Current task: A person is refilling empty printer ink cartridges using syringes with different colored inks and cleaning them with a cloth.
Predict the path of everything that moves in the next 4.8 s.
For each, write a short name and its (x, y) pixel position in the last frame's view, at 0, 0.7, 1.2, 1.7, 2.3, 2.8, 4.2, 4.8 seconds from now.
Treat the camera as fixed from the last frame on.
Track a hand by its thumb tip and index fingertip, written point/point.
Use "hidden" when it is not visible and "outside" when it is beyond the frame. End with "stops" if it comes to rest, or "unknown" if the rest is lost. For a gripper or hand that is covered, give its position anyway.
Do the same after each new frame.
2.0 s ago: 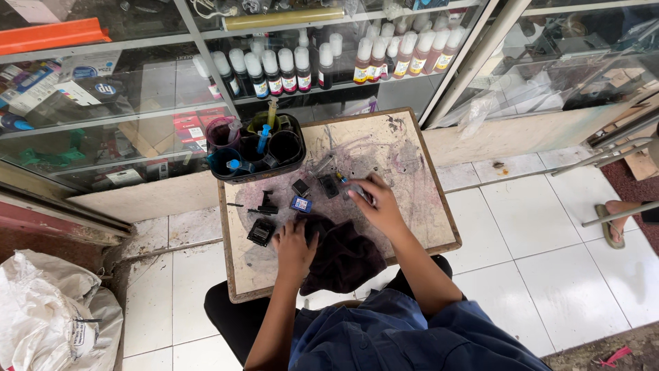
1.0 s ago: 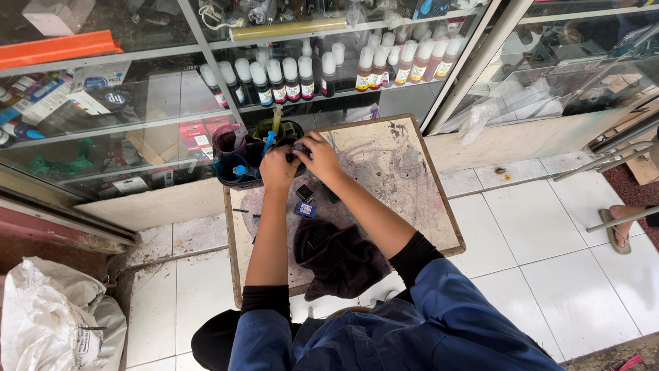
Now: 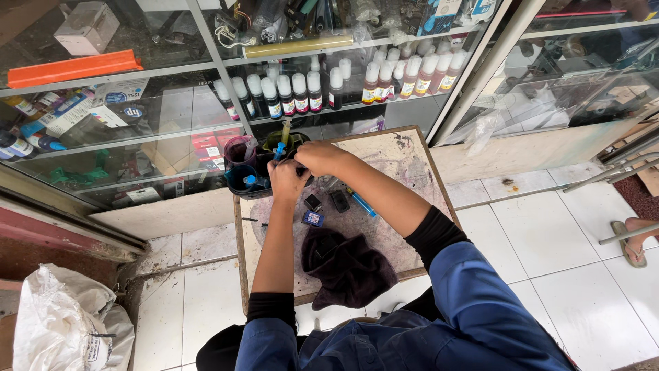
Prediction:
clear syringe with black ink: hidden hidden (334, 190) (302, 167) hidden hidden (325, 186) (363, 216)
black ink cartridge: (317, 249) (317, 249) (317, 249) (317, 249) (317, 249) (317, 249) (319, 263) (314, 263)
left hand: (314, 168)/(306, 173) (313, 169)/(305, 175) (313, 169)/(304, 174) (310, 168)/(305, 169) (312, 170)/(306, 172) (311, 169)/(307, 170) (334, 270)/(323, 255) (330, 271)/(310, 256)
right hand: (308, 170)/(304, 168) (308, 175)/(305, 172) (307, 173)/(306, 170) (302, 175)/(306, 174) (309, 177)/(310, 175) (307, 176)/(308, 175) (340, 199)/(332, 188) (389, 236)/(373, 219)

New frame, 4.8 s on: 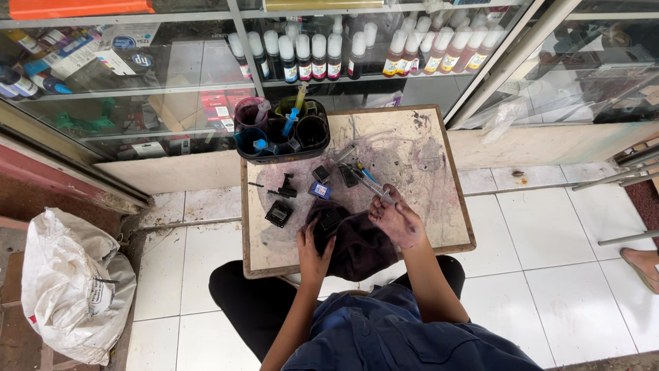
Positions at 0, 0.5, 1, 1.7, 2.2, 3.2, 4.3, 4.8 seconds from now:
clear syringe with black ink: (375, 189) (370, 217) (378, 222) (379, 225) (394, 235) (375, 239) (370, 239) (369, 241)
left hand: (335, 240)/(316, 222) (334, 230)/(324, 220) (340, 235)/(324, 227) (327, 229)/(317, 226) (307, 220)/(316, 220) (324, 223)/(327, 223) (333, 228)/(334, 228) (332, 226)/(333, 228)
right hand: (399, 211)/(385, 193) (396, 212)/(383, 221) (407, 212)/(390, 227) (407, 221)/(390, 235) (454, 233)/(410, 253) (430, 243)/(384, 261) (421, 233)/(382, 258) (420, 242)/(378, 262)

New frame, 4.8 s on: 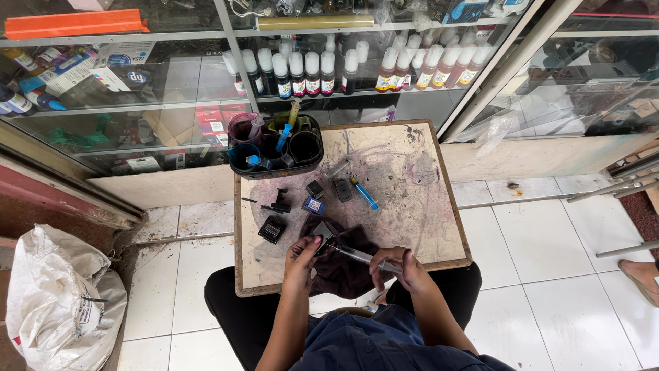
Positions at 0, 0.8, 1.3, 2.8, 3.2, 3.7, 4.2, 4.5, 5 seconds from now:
right hand: (413, 258)/(371, 278) (408, 290)/(376, 287) (412, 288)/(385, 283) (401, 269)/(381, 272) (401, 266)/(381, 271) (401, 260)/(381, 268) (401, 255)/(384, 265) (399, 253)/(383, 263) (396, 249)/(380, 258)

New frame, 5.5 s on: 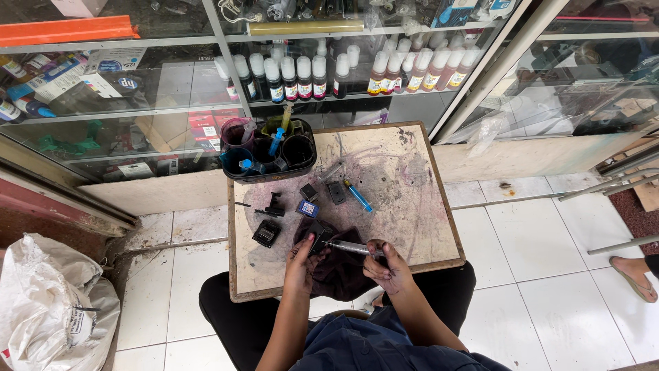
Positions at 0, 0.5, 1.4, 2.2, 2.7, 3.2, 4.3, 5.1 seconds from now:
clear syringe with black ink: (353, 247) (354, 246) (352, 246) (353, 243) (364, 221) (363, 224) (389, 204) (370, 199)
black ink cartridge: (319, 236) (321, 239) (321, 239) (321, 239) (334, 218) (334, 226) (316, 236) (318, 236)
left hand: (314, 242)/(320, 243) (315, 242)/(322, 244) (316, 242)/(322, 244) (316, 241)/(322, 242) (317, 220)/(316, 229) (334, 249)/(319, 222) (324, 242)/(312, 234) (326, 246)/(309, 232)
right hand: (388, 247)/(373, 257) (392, 244)/(376, 255) (387, 243)/(372, 253) (383, 241)/(370, 250) (384, 215)/(372, 222) (384, 215)/(372, 223) (412, 198)/(395, 202) (360, 255)/(363, 253)

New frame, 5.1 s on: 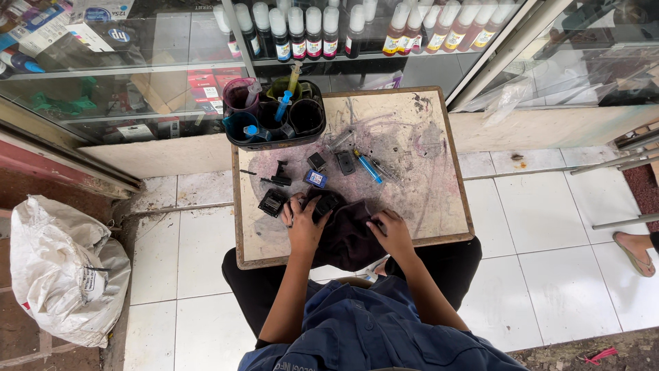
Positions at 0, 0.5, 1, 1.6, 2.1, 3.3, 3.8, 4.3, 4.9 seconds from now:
left hand: (333, 216)/(315, 202) (346, 233)/(351, 220) (345, 235)/(345, 233) (345, 233)/(343, 232) (345, 235)/(341, 234) (342, 239)/(344, 234) (350, 245)/(355, 237) (351, 241)/(342, 240) (358, 245)/(348, 239)
right hand: (367, 226)/(370, 224) (367, 215)/(366, 212) (348, 228)/(346, 223) (346, 225)/(352, 225) (349, 229)/(354, 232) (341, 221)/(349, 218) (344, 218)/(349, 217) (343, 218)/(341, 202) (347, 201)/(344, 209)

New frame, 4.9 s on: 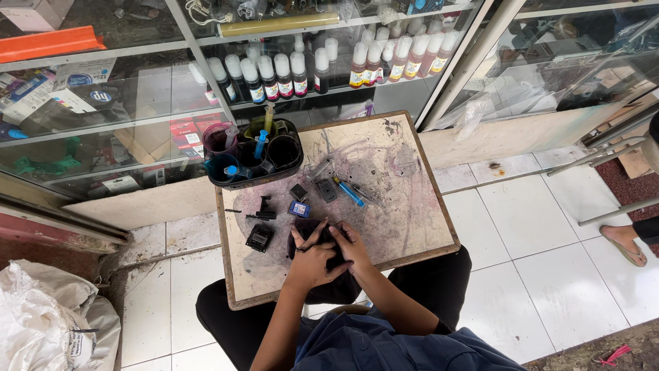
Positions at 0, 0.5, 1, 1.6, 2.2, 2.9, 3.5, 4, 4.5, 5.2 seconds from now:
left hand: (347, 270)/(337, 266) (351, 289)/(347, 290) (356, 290)/(348, 281) (354, 292)/(342, 279) (334, 255)/(325, 239) (327, 242)/(326, 217) (332, 260)/(329, 242) (335, 265)/(335, 249) (317, 251)/(303, 238) (313, 255)/(302, 244)
right hand: (332, 229)/(330, 237) (323, 252)/(316, 254) (317, 251)/(304, 253) (314, 252)/(304, 250) (346, 213)/(343, 204) (313, 235)/(317, 236) (316, 230)/(321, 224) (327, 218)/(328, 231) (357, 213)/(348, 217) (306, 254)/(300, 238)

